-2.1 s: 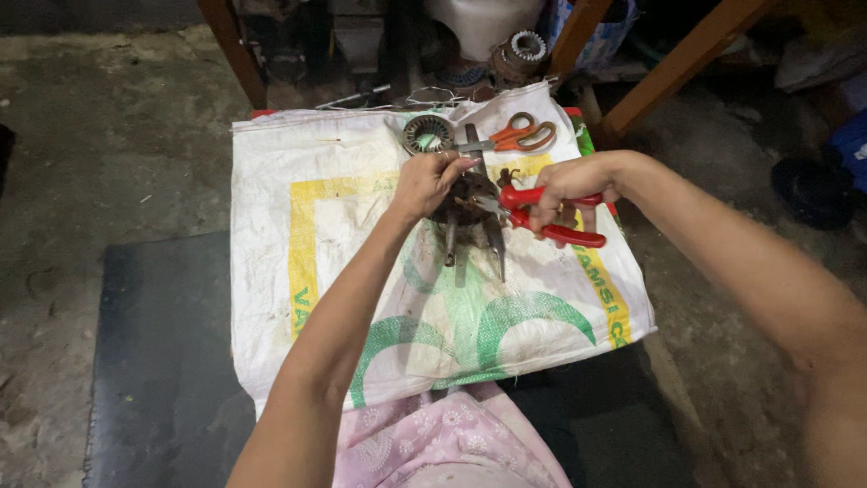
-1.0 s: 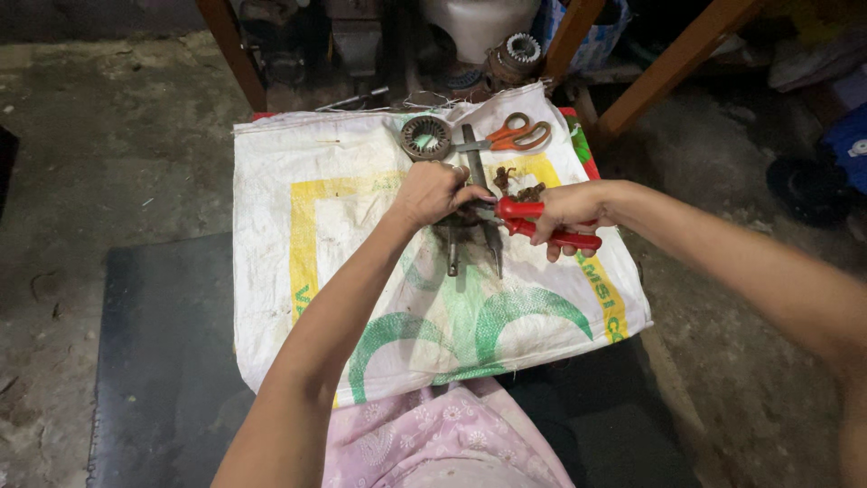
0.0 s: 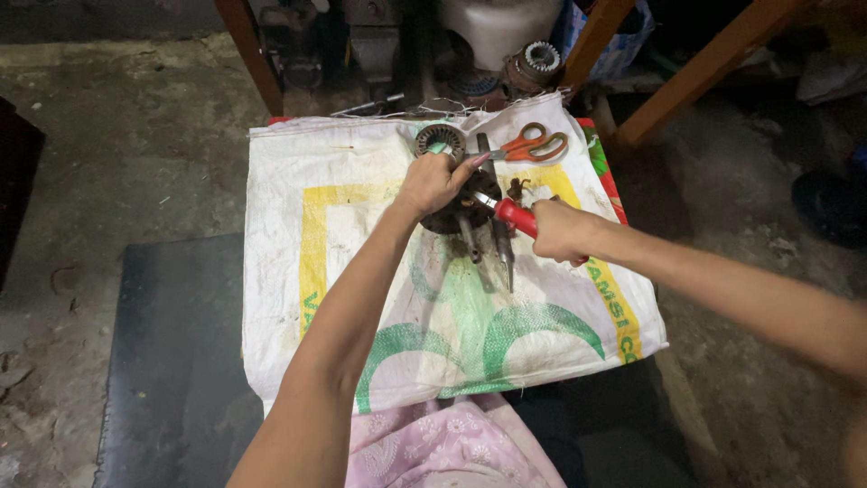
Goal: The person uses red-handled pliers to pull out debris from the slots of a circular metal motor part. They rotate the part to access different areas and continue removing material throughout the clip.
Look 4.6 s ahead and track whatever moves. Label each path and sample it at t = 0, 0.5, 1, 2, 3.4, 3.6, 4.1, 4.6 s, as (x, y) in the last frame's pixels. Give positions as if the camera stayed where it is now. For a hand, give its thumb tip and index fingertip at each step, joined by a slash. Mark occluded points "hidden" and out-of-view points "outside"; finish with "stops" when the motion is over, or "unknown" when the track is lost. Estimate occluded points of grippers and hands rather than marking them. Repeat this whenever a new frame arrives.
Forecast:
red-handled pliers: (520, 217) (511, 219) (506, 224) (501, 229) (526, 233) (523, 230) (522, 233) (517, 245)
left hand: (480, 161)/(451, 181) (474, 155)/(450, 179) (473, 153)/(452, 178) (470, 149)/(442, 181) (481, 170)/(455, 188) (482, 173)/(453, 193) (482, 186)/(470, 190) (485, 186)/(455, 202)
right hand: (551, 243)/(548, 237) (538, 248)/(543, 240) (524, 254)/(525, 241) (509, 253)/(518, 241) (551, 253)/(530, 260) (546, 243)/(527, 255) (537, 254)/(515, 253) (526, 278)/(526, 269)

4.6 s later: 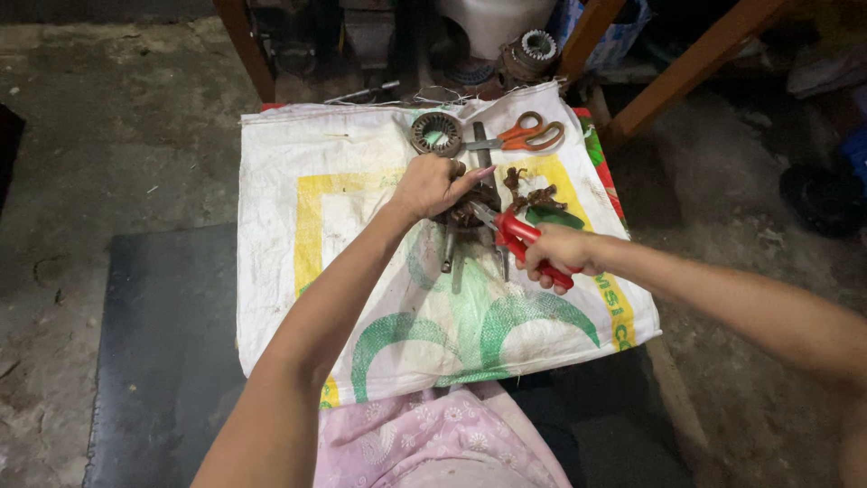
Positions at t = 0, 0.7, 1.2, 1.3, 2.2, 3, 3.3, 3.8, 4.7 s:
red-handled pliers: (516, 233) (515, 227) (514, 224) (514, 222) (501, 219) (505, 231) (519, 212) (524, 195) (528, 198)
left hand: (486, 174)/(455, 190) (483, 153)/(449, 174) (484, 146)/(447, 168) (482, 144)/(448, 167) (468, 132)/(464, 147) (455, 146)/(430, 176) (445, 146)/(426, 174) (456, 146)/(432, 180) (482, 147)/(453, 172)
right hand: (525, 267)/(525, 258) (519, 258)/(528, 258) (516, 254)/(522, 253) (517, 254)/(522, 252) (499, 240)/(509, 232) (520, 265)/(511, 260) (535, 243)/(541, 225) (548, 208)/(557, 193) (561, 208)/(550, 176)

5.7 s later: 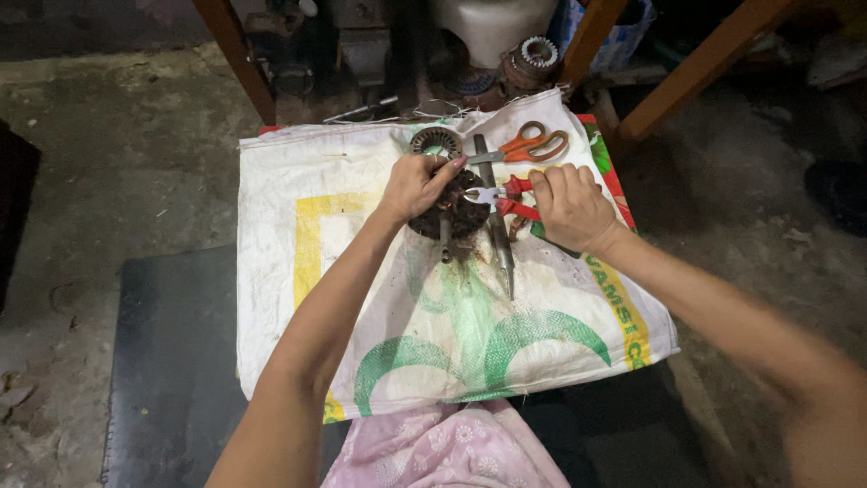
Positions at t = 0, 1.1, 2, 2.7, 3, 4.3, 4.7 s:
red-handled pliers: (520, 198) (523, 207) (524, 209) (522, 203) (521, 211) stops
left hand: (462, 160)/(444, 177) (472, 184)/(461, 188) (476, 190)/(456, 195) (467, 169)/(445, 182) (469, 174)/(441, 184) (474, 178)/(451, 186) (477, 183)/(450, 186)
right hand: (543, 196)/(537, 170) (557, 224)/(557, 220) (538, 232)/(559, 221) (556, 218)/(553, 195) (544, 229)/(546, 204) (536, 224)/(546, 206) (553, 234)/(537, 189)

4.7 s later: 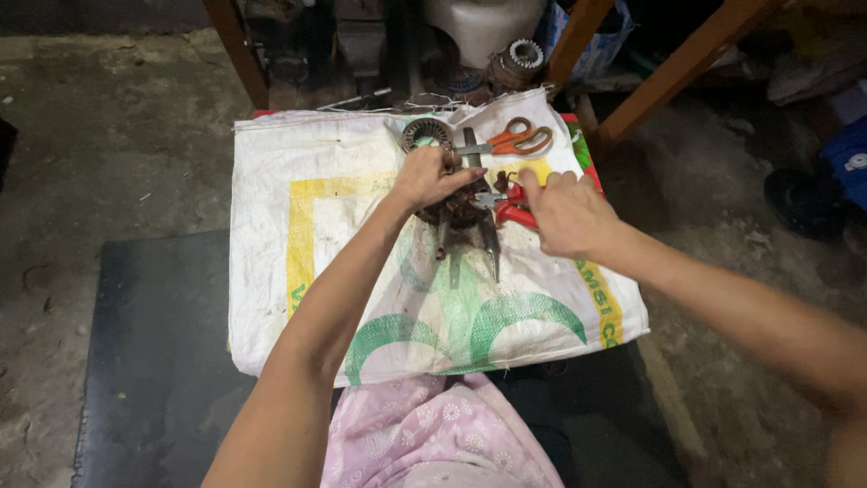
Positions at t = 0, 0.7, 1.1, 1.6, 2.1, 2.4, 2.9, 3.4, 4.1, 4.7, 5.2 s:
red-handled pliers: (519, 206) (523, 193) (522, 199) (524, 221) (524, 214) (527, 211) (522, 207) (520, 218) (520, 232) (531, 244) (506, 256)
round motor stator with shaft and copper windings: (448, 198) (448, 198) (447, 198) (453, 217) (453, 218) (452, 218) (448, 215) (449, 214) (462, 211) (484, 214) (453, 220)
left hand: (481, 173)/(453, 177) (479, 162)/(453, 169) (478, 164)/(452, 176) (485, 188)/(455, 189) (490, 179)/(455, 194) (491, 181)/(454, 193) (470, 163)/(456, 180) (467, 162)/(455, 180) (461, 189)/(419, 174) (478, 207)/(466, 189) (455, 210)/(445, 192)
right hand: (553, 224)/(539, 181) (560, 206)/(554, 185) (553, 214)/(545, 181) (554, 248)/(551, 215) (557, 225)/(538, 193) (561, 224)/(553, 195) (553, 216)/(543, 189) (543, 241)/(539, 198) (536, 256)/(545, 241) (543, 278)/(545, 271) (514, 287)/(514, 286)

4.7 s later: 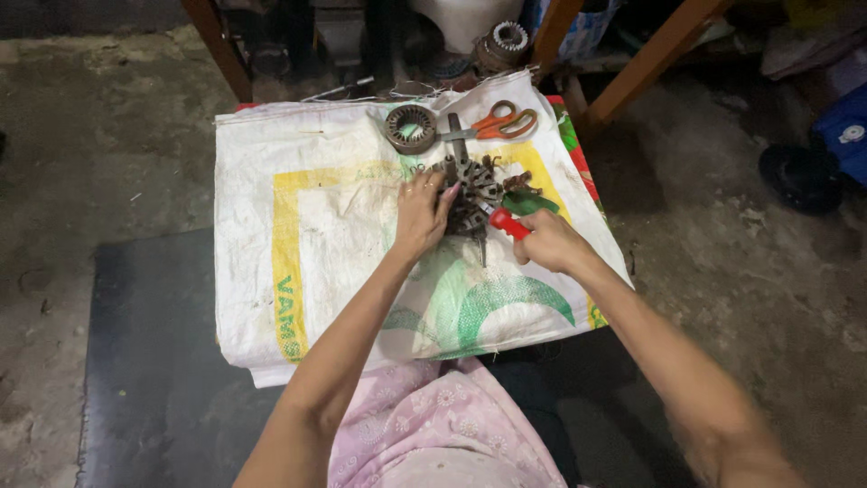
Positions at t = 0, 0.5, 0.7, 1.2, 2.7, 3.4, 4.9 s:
red-handled pliers: (509, 224) (486, 237) (500, 241) (494, 234) (491, 240) (489, 238) (488, 199)
round motor stator with shaft and copper windings: (463, 197) (432, 204) stops
left hand: (457, 190)/(445, 173) (434, 194)/(423, 176) (432, 197)/(419, 178) (428, 199)/(426, 178) (454, 205)/(417, 160) (451, 204)/(415, 165) (443, 183)/(414, 182)
right hand: (521, 257)/(524, 251) (493, 267)/(494, 266) (525, 268)/(520, 266) (512, 261)/(514, 246) (521, 261)/(510, 242) (511, 254)/(502, 230) (512, 213)/(507, 184)

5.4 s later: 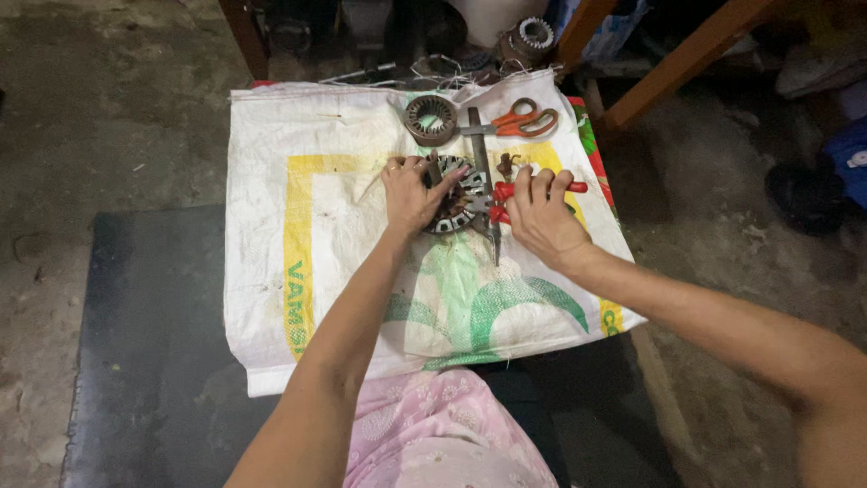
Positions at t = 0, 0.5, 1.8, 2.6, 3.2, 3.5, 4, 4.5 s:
round motor stator with shaft and copper windings: (450, 194) (449, 196) (452, 198) (447, 193) (455, 194) (468, 175) (454, 195) (450, 194)
left hand: (463, 176)/(433, 160) (463, 180)/(437, 151) (463, 252)/(433, 179) (429, 212)/(439, 180) (460, 208)/(475, 179) (477, 157)/(464, 140) (427, 146)/(433, 171) (419, 146)/(431, 169)
right hand: (528, 212)/(534, 190) (528, 220)/(537, 205) (511, 223)/(532, 214) (499, 219)/(517, 210) stops

